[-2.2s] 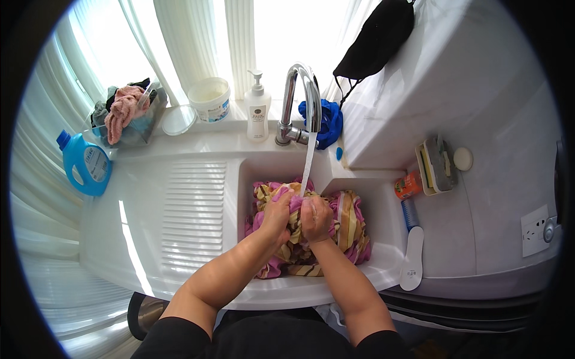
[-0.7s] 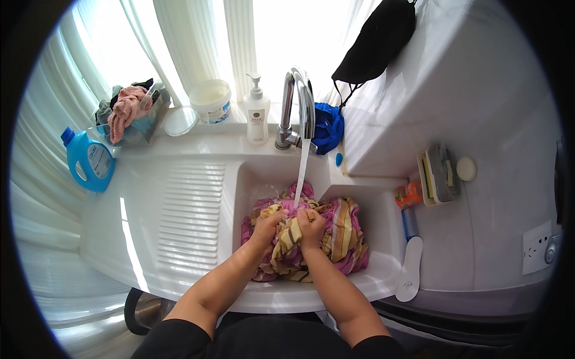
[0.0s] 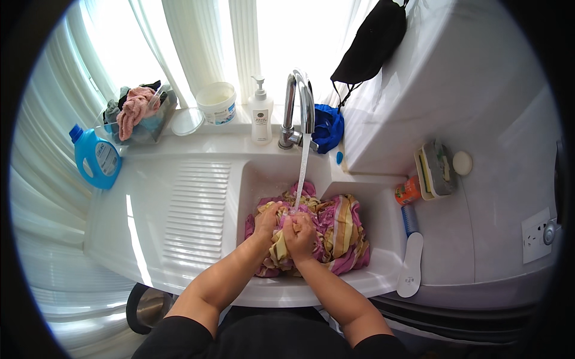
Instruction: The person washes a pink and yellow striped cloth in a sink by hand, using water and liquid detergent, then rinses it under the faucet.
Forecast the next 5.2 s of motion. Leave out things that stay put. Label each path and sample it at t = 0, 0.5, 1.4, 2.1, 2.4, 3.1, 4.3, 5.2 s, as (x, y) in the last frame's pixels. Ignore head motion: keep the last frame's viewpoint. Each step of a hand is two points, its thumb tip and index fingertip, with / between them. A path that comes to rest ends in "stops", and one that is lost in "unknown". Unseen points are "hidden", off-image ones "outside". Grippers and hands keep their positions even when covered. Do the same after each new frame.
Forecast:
left hand: (280, 204)/(284, 206) (283, 211)/(288, 212) (274, 208)/(278, 212) (297, 193)/(278, 173) (277, 198)/(283, 198) (265, 189)/(280, 193) (290, 188)/(299, 194) (291, 240)/(300, 222)
right hand: (289, 217)/(291, 221) (297, 212)/(299, 217) (280, 219)/(286, 226) (305, 210)/(310, 190) (325, 212)/(318, 192) (277, 206)/(287, 202) (300, 212)/(305, 212) (308, 209)/(306, 191)

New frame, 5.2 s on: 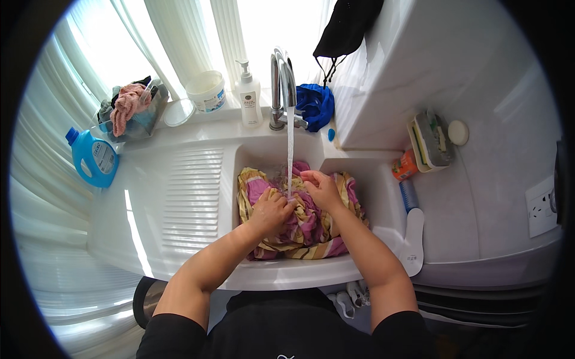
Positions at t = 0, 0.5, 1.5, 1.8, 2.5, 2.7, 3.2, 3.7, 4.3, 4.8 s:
pink and yellow striped cloth: (303, 216) (294, 208) (294, 209) (302, 209) (306, 213) (305, 211) (306, 213) (296, 211) (289, 215) (295, 211)
left hand: (286, 222)/(293, 203) (241, 186)/(231, 172) (258, 195)/(261, 178) (263, 172)/(275, 176) (274, 188)/(286, 193) (278, 193)/(288, 195) (275, 193)/(284, 194) (243, 170)/(233, 162) (251, 203)/(255, 197) (221, 185)/(224, 175)
right hand: (302, 189)/(298, 172) (295, 204)/(303, 191) (314, 193)/(303, 182) (280, 195)/(286, 187) (281, 202)/(286, 198) (286, 199)/(290, 198) (279, 206)/(283, 203) (294, 233)/(301, 200) (333, 221)/(315, 209) (352, 188)/(342, 176)

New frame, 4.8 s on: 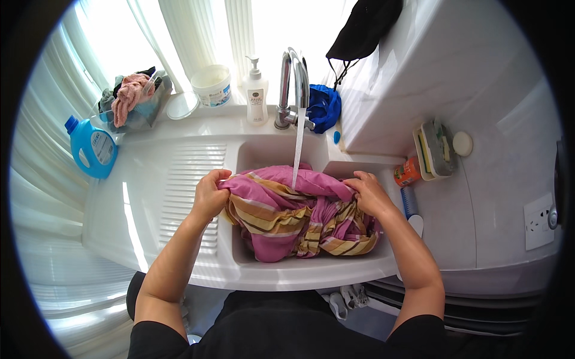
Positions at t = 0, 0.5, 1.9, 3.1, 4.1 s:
pink and yellow striped cloth: (299, 213) (302, 207) (287, 203) (301, 206) (303, 212)
left hand: (226, 182)/(229, 172) (267, 223)/(273, 215) (260, 201)/(262, 194) (265, 176)/(274, 190) (263, 202)/(260, 187)
right hand: (357, 192)/(347, 180) (319, 227)/(312, 218) (300, 217)/(302, 196) (276, 205)/(284, 205) (278, 210)/(286, 198)

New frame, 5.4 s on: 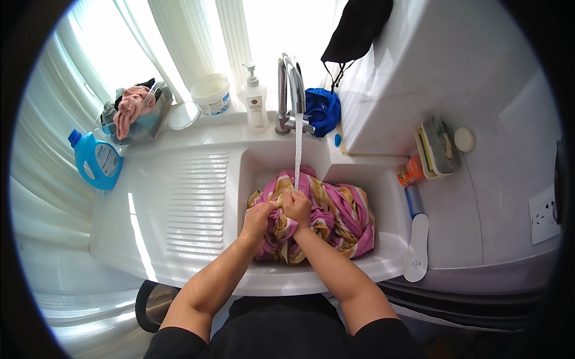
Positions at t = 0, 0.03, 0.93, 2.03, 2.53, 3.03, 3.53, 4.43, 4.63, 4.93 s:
pink and yellow striped cloth: (313, 217) (313, 217) (288, 210) (298, 207) (307, 217) (308, 217) (303, 223) (290, 213) (296, 221) (302, 216)
left hand: (271, 201)/(278, 207) (273, 205)/(276, 212) (232, 183)/(214, 168) (274, 162)/(267, 159) (268, 181)/(286, 188) (285, 206)/(285, 215) (296, 222)/(292, 214) (227, 190)/(225, 185) (258, 231)/(254, 190) (281, 217)/(278, 192)
right hand: (283, 192)/(285, 200) (285, 191)/(289, 198) (309, 220)/(313, 191) (304, 193)/(307, 184) (271, 205)/(277, 195) (287, 233)/(287, 223) (312, 221)/(309, 207) (332, 196)/(330, 172) (317, 230)/(315, 189) (307, 217)/(307, 190)

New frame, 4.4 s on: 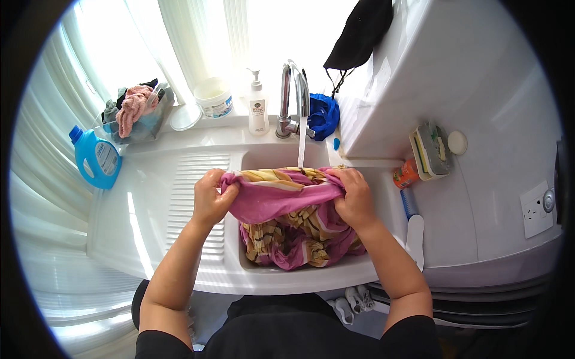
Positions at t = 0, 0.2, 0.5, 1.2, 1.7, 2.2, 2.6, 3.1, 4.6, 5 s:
pink and yellow striped cloth: (292, 212) (296, 220) (301, 218) (308, 218) (307, 221) (305, 221) (305, 221) (300, 224) (305, 228) (336, 175)
left hand: (231, 189)/(228, 185) (259, 230)/(256, 191) (280, 218)/(277, 193) (260, 200)/(277, 195) (278, 200)/(289, 203) (297, 245)/(286, 203) (293, 246)/(288, 215) (296, 248)/(288, 225) (285, 221)/(279, 218) (280, 204)/(274, 184)
right hand: (332, 196)/(330, 173) (316, 229)/(314, 190) (305, 219)/(305, 192) (267, 214)/(271, 198) (294, 201)/(299, 203) (305, 226)/(305, 205) (297, 235)/(301, 225) (286, 193)/(296, 174) (319, 220)/(332, 198) (373, 138)/(399, 100)

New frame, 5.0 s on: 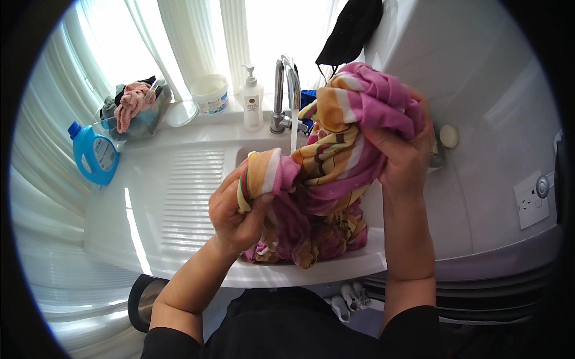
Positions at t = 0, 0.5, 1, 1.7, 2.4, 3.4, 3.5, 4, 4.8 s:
pink and yellow striped cloth: (325, 163) (292, 218) (294, 224) (300, 222) (296, 227) (289, 221) (283, 221) (313, 207) (299, 214)
left hand: (271, 193)/(266, 173) (274, 198)/(259, 179) (278, 202)/(274, 200) (283, 215)/(272, 218) (265, 196)/(259, 205) (233, 226)/(235, 217) (223, 223)/(226, 217) (256, 201)/(256, 195) (276, 227)/(258, 194)
right hand: (361, 126)/(387, 90) (306, 209)/(316, 185) (290, 202)/(293, 199) (302, 228)/(306, 200) (268, 205)/(267, 199) (322, 229)/(334, 216) (322, 229)/(333, 216) (356, 201)/(369, 187) (324, 210)/(331, 190)

